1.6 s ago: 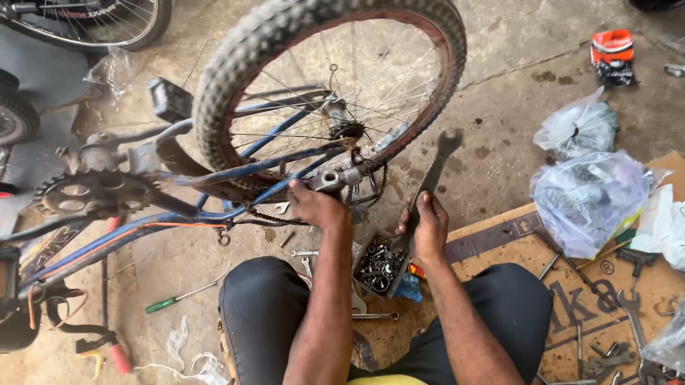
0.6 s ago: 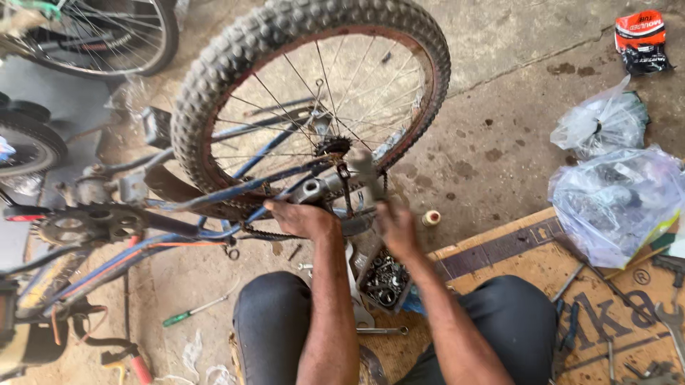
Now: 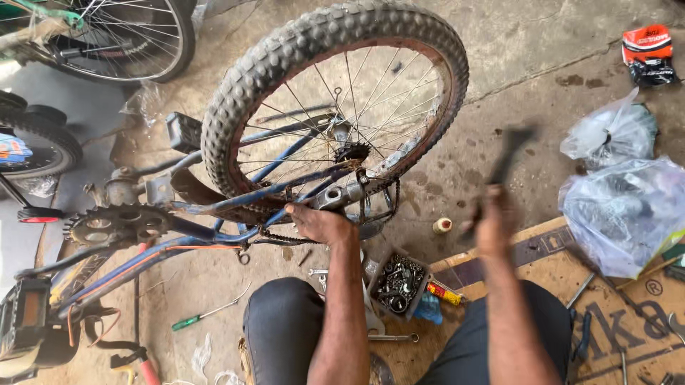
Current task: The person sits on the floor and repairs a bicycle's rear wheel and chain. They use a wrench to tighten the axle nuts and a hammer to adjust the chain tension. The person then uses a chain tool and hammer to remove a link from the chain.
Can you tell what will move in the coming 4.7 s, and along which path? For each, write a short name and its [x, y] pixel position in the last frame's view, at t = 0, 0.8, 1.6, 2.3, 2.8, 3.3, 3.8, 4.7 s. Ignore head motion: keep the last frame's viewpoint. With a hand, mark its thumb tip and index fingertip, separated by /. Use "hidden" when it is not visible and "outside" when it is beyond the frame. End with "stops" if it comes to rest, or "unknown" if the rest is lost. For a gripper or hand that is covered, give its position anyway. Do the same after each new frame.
long dark flat wrench: [497, 180] [387, 214] [466, 188] [457, 193] [385, 185] [388, 211] [392, 208] [391, 206]
metal-handled hammer: [310, 205] [306, 204] [264, 275] [252, 264] stops
silver ring spanner: [385, 338] [385, 338] [385, 338] [383, 329] [347, 296] [295, 227] [318, 230] [321, 221]
left hand: [288, 205]/[299, 195] [285, 211]/[301, 202] [316, 257]/[311, 249] [389, 335]/[385, 339] [351, 303]/[352, 302] [330, 219]/[325, 214] [350, 228]/[347, 220] [349, 219]/[343, 224]
right hand: [495, 187]/[483, 196] [393, 230]/[392, 236] [458, 189]/[453, 198] [440, 205]/[442, 206] [375, 188]/[368, 188] [376, 215]/[371, 217] stops

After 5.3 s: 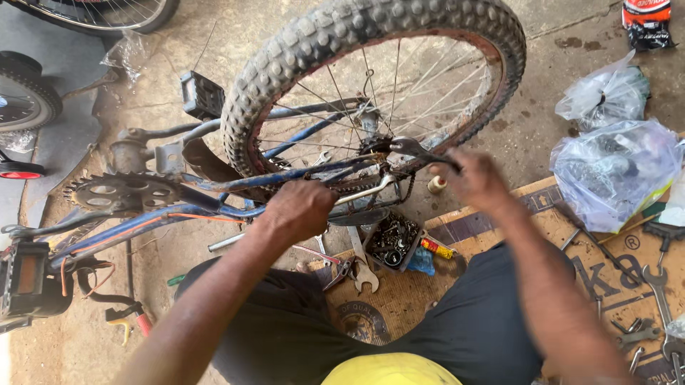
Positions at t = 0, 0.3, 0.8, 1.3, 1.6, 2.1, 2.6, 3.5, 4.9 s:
blue bicycle: [225, 173] [234, 165] [236, 162] [236, 163] [241, 154] [239, 150] [243, 155] [240, 154] [235, 169]
long dark flat wrench: [441, 160] [460, 140] [450, 139] [441, 152] [452, 145] [448, 140] [446, 148] [452, 148] hidden
silver ring spanner: [332, 202] [333, 190] [334, 178] [328, 187] [333, 180] [336, 167] [343, 174] [336, 188] [334, 184]
left hand: [311, 203]/[317, 215] [314, 191]/[324, 198] [313, 198]/[327, 194] [312, 203]/[321, 198] [353, 188]/[344, 196] [367, 180]/[348, 191] [372, 170]/[356, 186] [322, 212]/[332, 201] [318, 213]/[326, 200]
right hand: [434, 171]/[443, 171] [433, 153]/[450, 144] [441, 155]/[444, 142] [459, 158]/[460, 150] [460, 153]/[461, 145] [463, 151]/[466, 141] [461, 151]/[466, 139] [467, 157]/[454, 149] [508, 199]/[478, 195]

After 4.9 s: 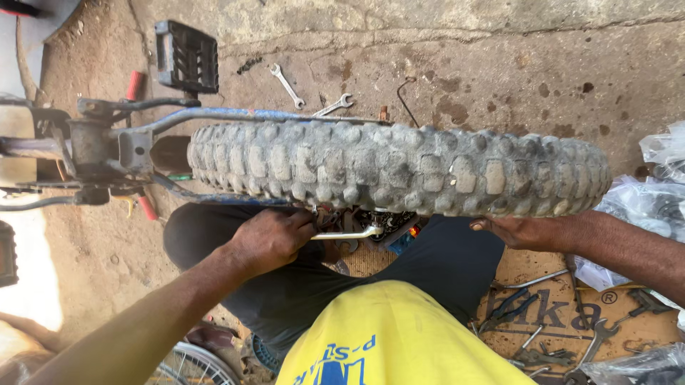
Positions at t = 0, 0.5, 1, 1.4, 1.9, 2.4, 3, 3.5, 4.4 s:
blue bicycle: [209, 155] [209, 157] [220, 170] [218, 151] [216, 157] [214, 168] [219, 183] [214, 179] [211, 164]
long dark flat wrench: hidden hidden hidden [465, 213] [470, 212] [473, 209] [483, 228] [485, 228] [478, 214]
silver ring spanner: [316, 236] [318, 235] [333, 238] [390, 233] [459, 260] [313, 248] [427, 232] [326, 249] [379, 242]
left hand: [295, 245]/[307, 232] [297, 244]/[308, 230] [335, 227]/[337, 223] [427, 233]/[430, 233] [534, 299]/[558, 334] [232, 368]/[295, 332] [450, 275]/[451, 258] [358, 318]/[356, 307] [387, 243]/[393, 249]
right hand: [520, 231]/[491, 215] [527, 234]/[499, 214] [487, 240]/[482, 219] [491, 231]/[489, 221] [495, 218]/[488, 211] [493, 215]/[496, 211] [495, 237]/[500, 223] [493, 234]/[500, 223] [494, 219]/[497, 206]

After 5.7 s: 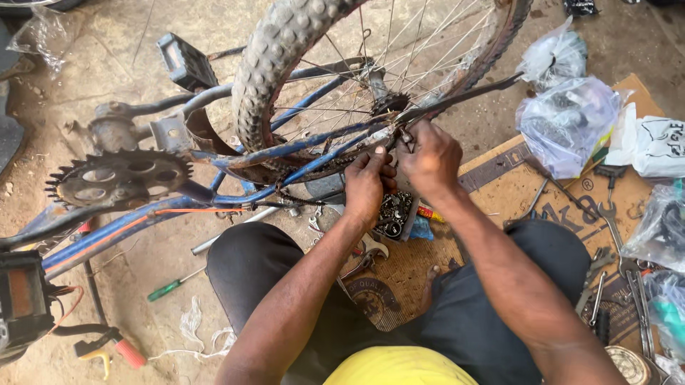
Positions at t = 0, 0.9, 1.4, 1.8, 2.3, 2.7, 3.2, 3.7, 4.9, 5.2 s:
long dark flat wrench: [460, 98] [460, 98] [460, 98] [460, 98] [460, 98] [460, 98] [460, 98] [460, 98] [460, 98] [470, 88]
small axle nut: [402, 137] [415, 149] [426, 155] [425, 149] [435, 144] [405, 158] hidden hidden hidden hidden
left hand: [379, 151]/[389, 163] [375, 141]/[383, 151] [398, 147]/[407, 162] [404, 153]/[411, 162] [408, 157]/[412, 166] [390, 144]/[413, 163] [224, 205]/[217, 200] [214, 314]/[205, 321] [370, 134]/[386, 142] [367, 127]/[386, 149]
right hand: [400, 141]/[408, 138] [407, 159]/[414, 148] [409, 162]/[427, 149] [422, 158]/[422, 142] [438, 154]/[437, 137] [415, 172]/[412, 155] [387, 141]/[388, 139] [391, 141]/[394, 140] [468, 100]/[460, 104] [480, 73]/[469, 78]

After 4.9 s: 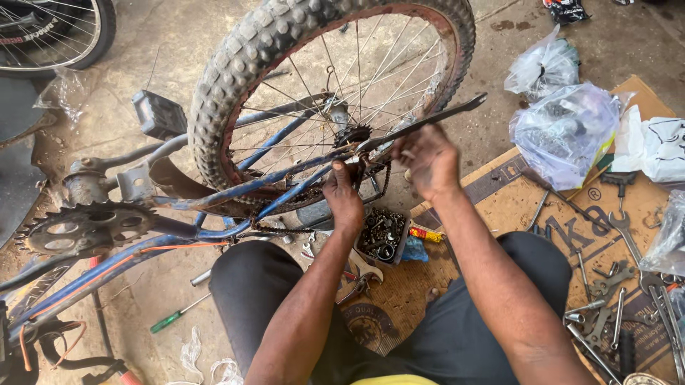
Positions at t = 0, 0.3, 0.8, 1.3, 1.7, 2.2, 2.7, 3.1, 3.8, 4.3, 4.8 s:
blue bicycle: [209, 195] [209, 195] [209, 195] [209, 195] [205, 193] [211, 198] [201, 194] [197, 197] [189, 199] [188, 208] [197, 215]
long dark flat wrench: [426, 122] [424, 116] [430, 119] [403, 130] stops
bicycle chain: [305, 199] [305, 199] [305, 199] [372, 192] [370, 181] [364, 177] [362, 202] [375, 209] [366, 230] [322, 259] [325, 260]
left hand: [336, 164]/[358, 170] [337, 158]/[360, 177] [355, 177]/[369, 186] [348, 188]/[344, 186] [327, 191]/[328, 169] [325, 180]/[314, 167] [317, 163]/[307, 165] [326, 166]/[315, 168] [318, 171]/[305, 162] [321, 172]/[311, 166] [325, 175]/[314, 172]
right hand: [420, 128]/[416, 132] [431, 102]/[424, 106] [433, 104]/[424, 110] [397, 176]/[397, 166] [385, 172]/[387, 171] [387, 174]/[388, 173] [388, 161]/[386, 165] [407, 133]/[408, 134] [385, 131]/[390, 125] [364, 205]/[371, 192] [348, 273]/[343, 273]

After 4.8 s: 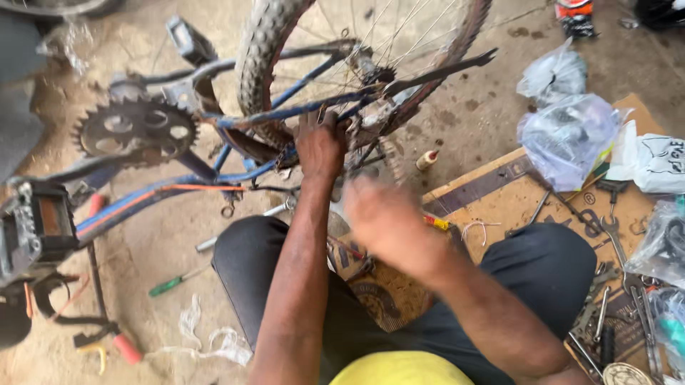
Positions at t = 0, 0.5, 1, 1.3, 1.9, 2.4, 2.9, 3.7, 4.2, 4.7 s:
blue bicycle: [227, 126] [214, 124] [214, 124] [214, 124] [218, 120] [179, 103] [198, 105] [204, 117] stops
bicycle chain: [364, 155] [380, 136] [293, 214] [283, 210] [323, 196] [314, 158] [307, 207] stops
plastic tub of nuts and bolts: [389, 207] [389, 207] [389, 207] [391, 199] [392, 192] stops
large silver open-ended wrench: [356, 219] [356, 219] [356, 219] [356, 219] [356, 219] [356, 219] [351, 213] [350, 233] [357, 234] [398, 202]
left hand: [345, 120]/[334, 117] [363, 155]/[362, 129] [338, 228]/[335, 232] [330, 244]/[320, 250] [323, 125]/[313, 112] [283, 82]/[274, 74] [333, 134]/[332, 115] [237, 287]/[227, 285] [216, 284]/[209, 275] [463, 161]/[479, 125]
right hand: [366, 205]/[362, 203] [416, 106]/[417, 100] [396, 204]/[398, 214] [370, 192]/[370, 198] [351, 214]/[355, 218] [350, 174]/[355, 172] [347, 227]/[351, 210] [347, 248]/[348, 240] [353, 231]/[357, 222] [519, 183]/[522, 168]

